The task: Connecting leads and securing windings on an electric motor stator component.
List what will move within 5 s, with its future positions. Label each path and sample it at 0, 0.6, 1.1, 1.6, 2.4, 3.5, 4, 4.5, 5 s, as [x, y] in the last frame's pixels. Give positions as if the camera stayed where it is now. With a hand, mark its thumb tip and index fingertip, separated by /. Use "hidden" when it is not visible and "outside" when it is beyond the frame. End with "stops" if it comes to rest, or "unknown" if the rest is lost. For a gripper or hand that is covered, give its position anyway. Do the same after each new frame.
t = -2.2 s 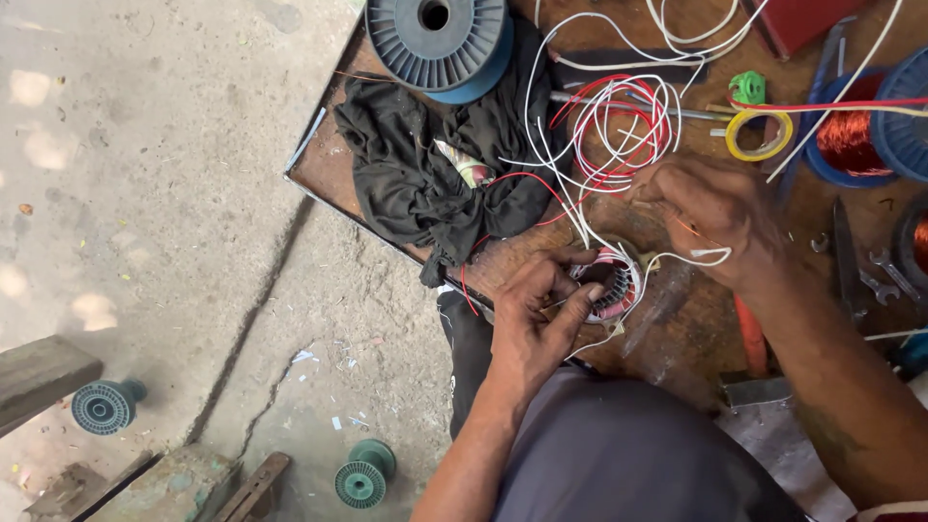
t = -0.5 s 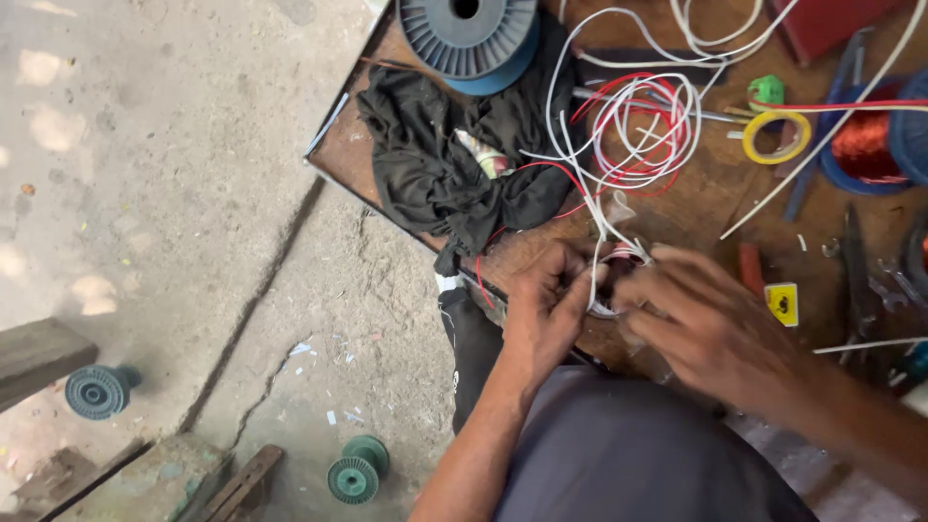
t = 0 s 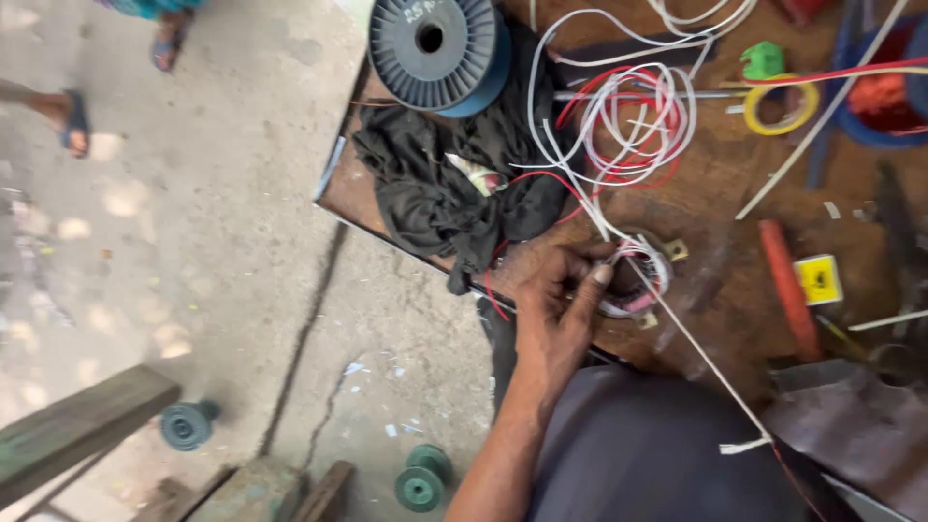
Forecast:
round motor stator with windings: [632, 278] [664, 276] [652, 285] [654, 280] [658, 281] [640, 296] stops
white binding string: [700, 352] [735, 380] [726, 389] [726, 384] [739, 374] [716, 378] [716, 379] [710, 379] [707, 377]
left hand: [604, 268]/[595, 285] [627, 269]/[620, 283] [626, 272]/[615, 286] [613, 271]/[604, 286] [691, 136]/[697, 146] [594, 235]/[596, 230] [598, 260]/[579, 247] [607, 278]/[602, 268] [613, 271]/[609, 268]

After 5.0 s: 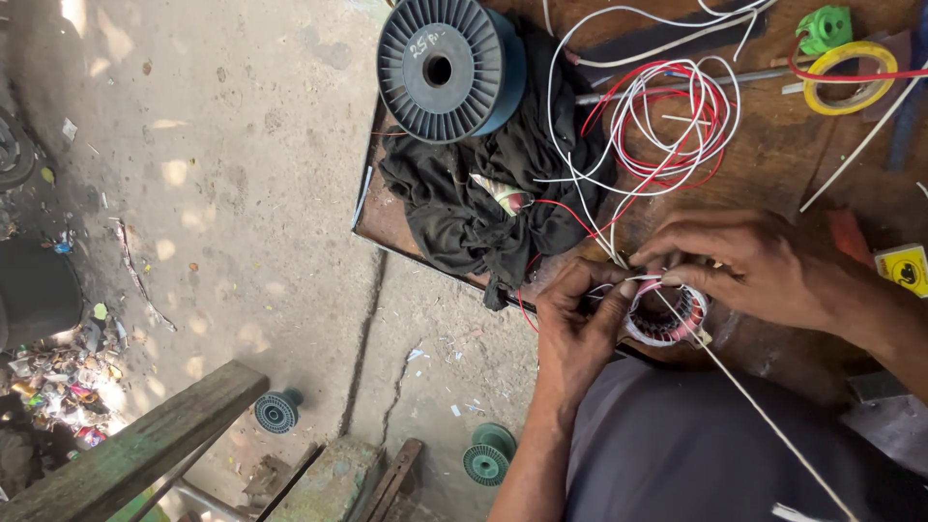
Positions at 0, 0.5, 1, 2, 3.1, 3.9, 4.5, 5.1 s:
left hand: [633, 286]/[629, 282] [631, 281]/[629, 279] [633, 289]/[630, 278] [624, 298]/[618, 273] [640, 303]/[647, 277] [634, 251]/[636, 229] [635, 255]/[638, 232] [637, 236]/[626, 219]
right hand: [660, 285]/[636, 255] [646, 297]/[611, 258] [653, 288]/[643, 270] [682, 305]/[654, 271] [676, 302]/[660, 279] [684, 321]/[667, 287] [682, 302]/[665, 281] [685, 307]/[653, 271]

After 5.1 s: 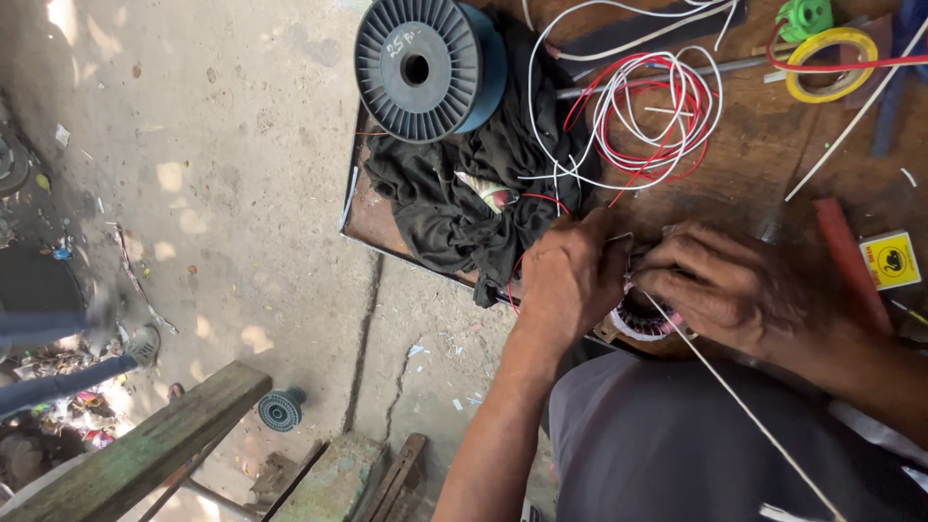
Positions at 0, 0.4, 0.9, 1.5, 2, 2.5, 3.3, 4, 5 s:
round motor stator with windings: [645, 304] [642, 311] [649, 314] [652, 328] [666, 325] [669, 325] [668, 331] [660, 332] [667, 314]
white binding string: [737, 400] [733, 403] [744, 416] [744, 416] [739, 377] [729, 500] [681, 501] [640, 505] [813, 442]
left hand: [626, 241]/[614, 223] [621, 247]/[612, 230] [575, 289]/[558, 267] [635, 321]/[632, 294] [637, 317]/[636, 298] [643, 307]/[650, 296] [645, 312]/[651, 301] [640, 314]/[642, 298] [667, 352]/[670, 359]
right hand: [676, 311]/[642, 277] [673, 305]/[638, 273] [663, 307]/[634, 270] [666, 302]/[641, 279] [841, 450]/[826, 460] [660, 373]/[711, 344] [670, 393]/[673, 396] [633, 431]/[639, 426] [745, 309]/[719, 283]

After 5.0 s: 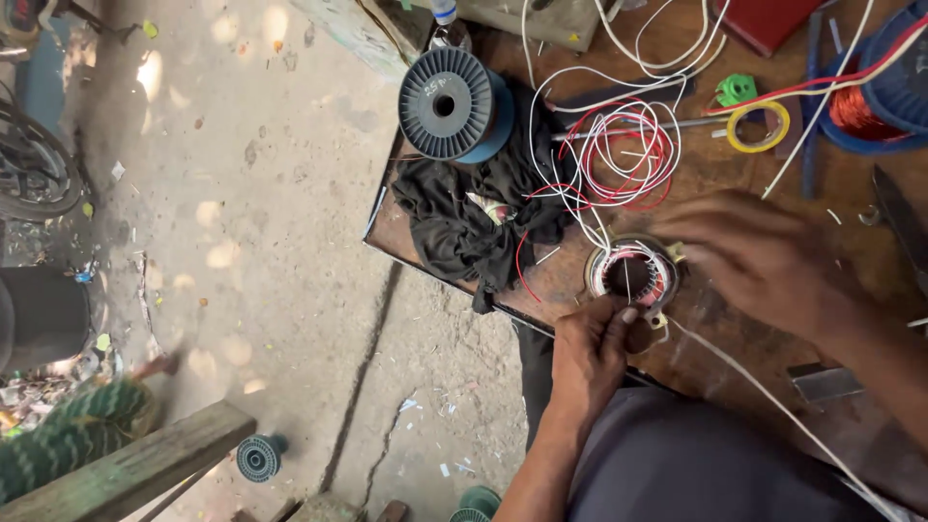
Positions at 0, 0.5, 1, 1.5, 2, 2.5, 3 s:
round motor stator with windings: [631, 278] [630, 261] [616, 249] [623, 246] [623, 245] stops
white binding string: [747, 374] [710, 358] [687, 331] [681, 326] [694, 322] [696, 318] [699, 327]
left hand: [630, 309]/[634, 320] [625, 300]/[628, 289] [616, 281]/[622, 279] [604, 263]/[613, 257] [627, 274]/[621, 262] [627, 269]/[623, 258] [624, 278]/[629, 258]
right hand: [684, 251]/[662, 225] [675, 248]/[661, 226] [636, 235]/[615, 219] [660, 219]/[650, 196] [649, 225]/[639, 199] [646, 223]/[639, 209] [625, 221]/[628, 208]

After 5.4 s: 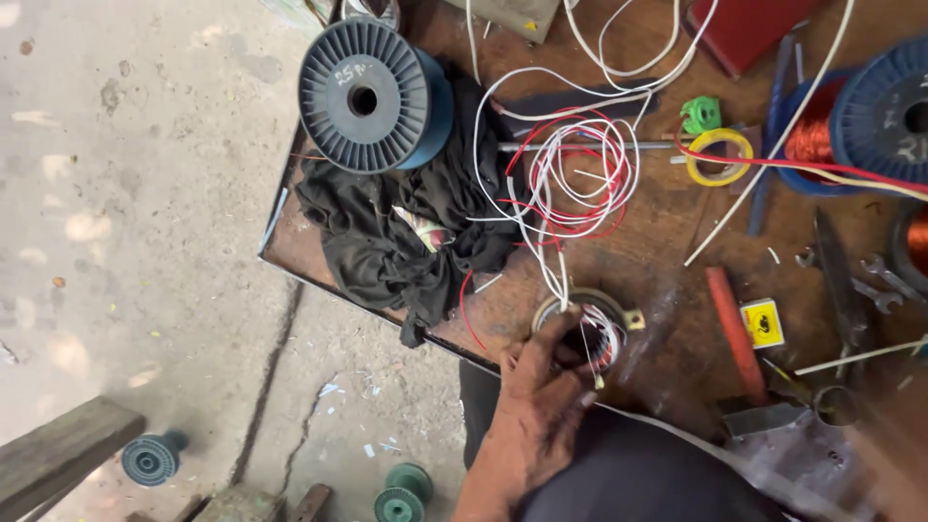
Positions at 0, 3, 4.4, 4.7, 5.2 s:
round motor stator with windings: [581, 336] [587, 344] [597, 361] [591, 358] [590, 356]
left hand: [589, 403]/[601, 371] [587, 401]/[598, 381] [592, 409]/[590, 388] stops

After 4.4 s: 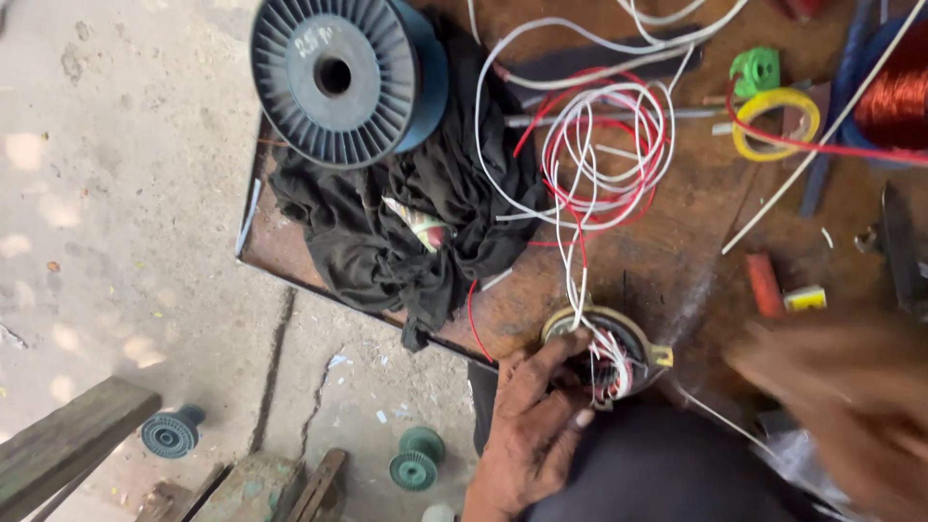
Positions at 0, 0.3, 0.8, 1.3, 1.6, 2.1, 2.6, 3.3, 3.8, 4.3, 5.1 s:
round motor stator with windings: [599, 362] [592, 359] [590, 358] [590, 357] [589, 357] [588, 360] [591, 359] [591, 359] [592, 360] [596, 377] [598, 420]
white binding string: hidden [669, 367] [658, 368] [657, 366] [654, 364] [652, 366] [676, 361] [666, 362] [672, 356] [673, 344] [684, 514]
thin copper wire needle: hidden [621, 310] [623, 313] [678, 335] [672, 331] [670, 325] [667, 313] [670, 331] hidden hidden hidden
left hand: [593, 417]/[591, 395] [586, 418]/[587, 394] [585, 415]/[586, 391] [587, 414]/[583, 401] [585, 416]/[582, 401] [586, 418]/[586, 400] [585, 419]/[588, 402] [590, 412]/[590, 398] [586, 419]/[582, 406] [577, 420]/[576, 411] [567, 428]/[581, 417]

